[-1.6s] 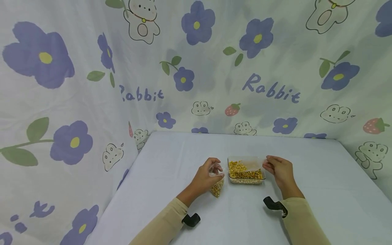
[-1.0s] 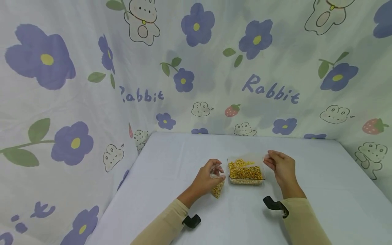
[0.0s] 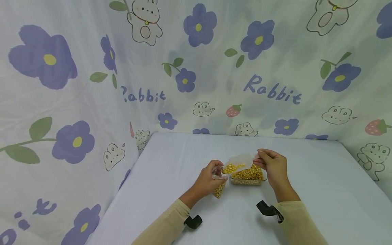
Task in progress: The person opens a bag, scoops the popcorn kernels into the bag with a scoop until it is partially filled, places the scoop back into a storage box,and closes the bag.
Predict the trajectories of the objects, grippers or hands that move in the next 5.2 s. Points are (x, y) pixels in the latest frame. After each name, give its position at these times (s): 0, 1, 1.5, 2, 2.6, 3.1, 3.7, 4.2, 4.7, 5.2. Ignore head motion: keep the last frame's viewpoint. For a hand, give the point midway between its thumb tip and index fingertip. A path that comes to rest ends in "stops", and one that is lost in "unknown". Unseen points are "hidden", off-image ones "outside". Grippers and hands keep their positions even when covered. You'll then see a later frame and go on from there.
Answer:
translucent plastic scoop: (238, 164) (238, 164) (238, 164) (238, 164) (238, 163) (238, 163) (249, 160) (255, 160) (253, 162) (253, 166)
right hand: (253, 151) (251, 151) (251, 150) (251, 150) (251, 149) (251, 149) (264, 147) (269, 149) (264, 154) (265, 156)

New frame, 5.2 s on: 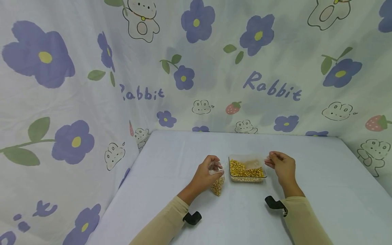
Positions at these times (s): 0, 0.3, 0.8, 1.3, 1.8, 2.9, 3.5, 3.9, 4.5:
translucent plastic scoop: (253, 163) (251, 164) (249, 166) (248, 166) (247, 163) (246, 159) (244, 159) (240, 161) (238, 162)
right hand: (265, 153) (262, 154) (259, 156) (259, 157) (263, 157) (261, 149) (259, 147) (255, 149) (252, 148)

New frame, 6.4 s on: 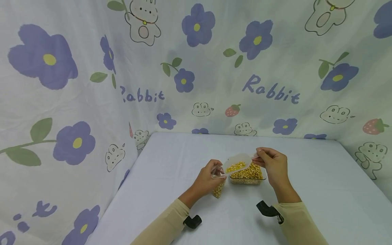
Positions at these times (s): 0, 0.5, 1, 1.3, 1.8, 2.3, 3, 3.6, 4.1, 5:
translucent plastic scoop: (237, 163) (237, 163) (241, 161) (247, 160) (252, 164) (253, 169) (249, 169) (247, 168) (247, 167) (247, 164)
right hand: (251, 150) (251, 150) (256, 148) (262, 148) (266, 150) (263, 153) (260, 158) (257, 159) (261, 159) (263, 155)

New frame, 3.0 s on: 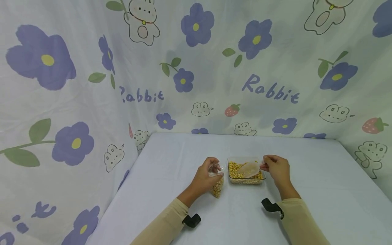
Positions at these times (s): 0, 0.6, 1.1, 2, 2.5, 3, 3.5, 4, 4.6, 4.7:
translucent plastic scoop: (249, 169) (247, 168) (247, 167) (247, 164) (246, 162) (245, 160) (241, 161) stops
right hand: (259, 157) (256, 159) (260, 159) (263, 154) (261, 150) (259, 148) (256, 149) stops

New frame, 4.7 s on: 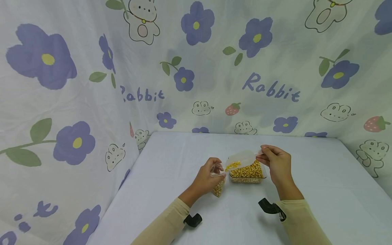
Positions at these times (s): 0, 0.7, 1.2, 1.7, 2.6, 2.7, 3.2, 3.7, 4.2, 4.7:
translucent plastic scoop: (241, 160) (240, 159) (239, 159) (250, 156) (247, 162) (247, 162) (247, 166) (247, 167) (247, 165) (246, 162)
right hand: (256, 147) (255, 146) (254, 146) (266, 144) (258, 153) (257, 154) (257, 156) (258, 157) (260, 158) (261, 153)

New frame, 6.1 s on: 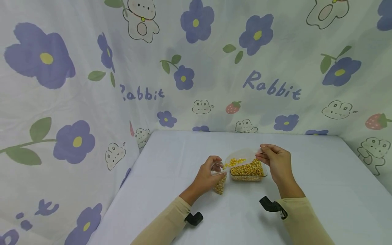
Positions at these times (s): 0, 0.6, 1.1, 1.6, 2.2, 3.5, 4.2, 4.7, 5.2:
translucent plastic scoop: (240, 159) (240, 159) (240, 158) (239, 159) (239, 160) (250, 167) stops
left hand: (218, 168) (218, 168) (218, 168) (218, 168) (218, 168) (212, 167) (199, 160) (202, 162) (203, 162)
right hand: (256, 146) (255, 145) (255, 145) (254, 146) (254, 145) (262, 159) (254, 161) (222, 175) (212, 178)

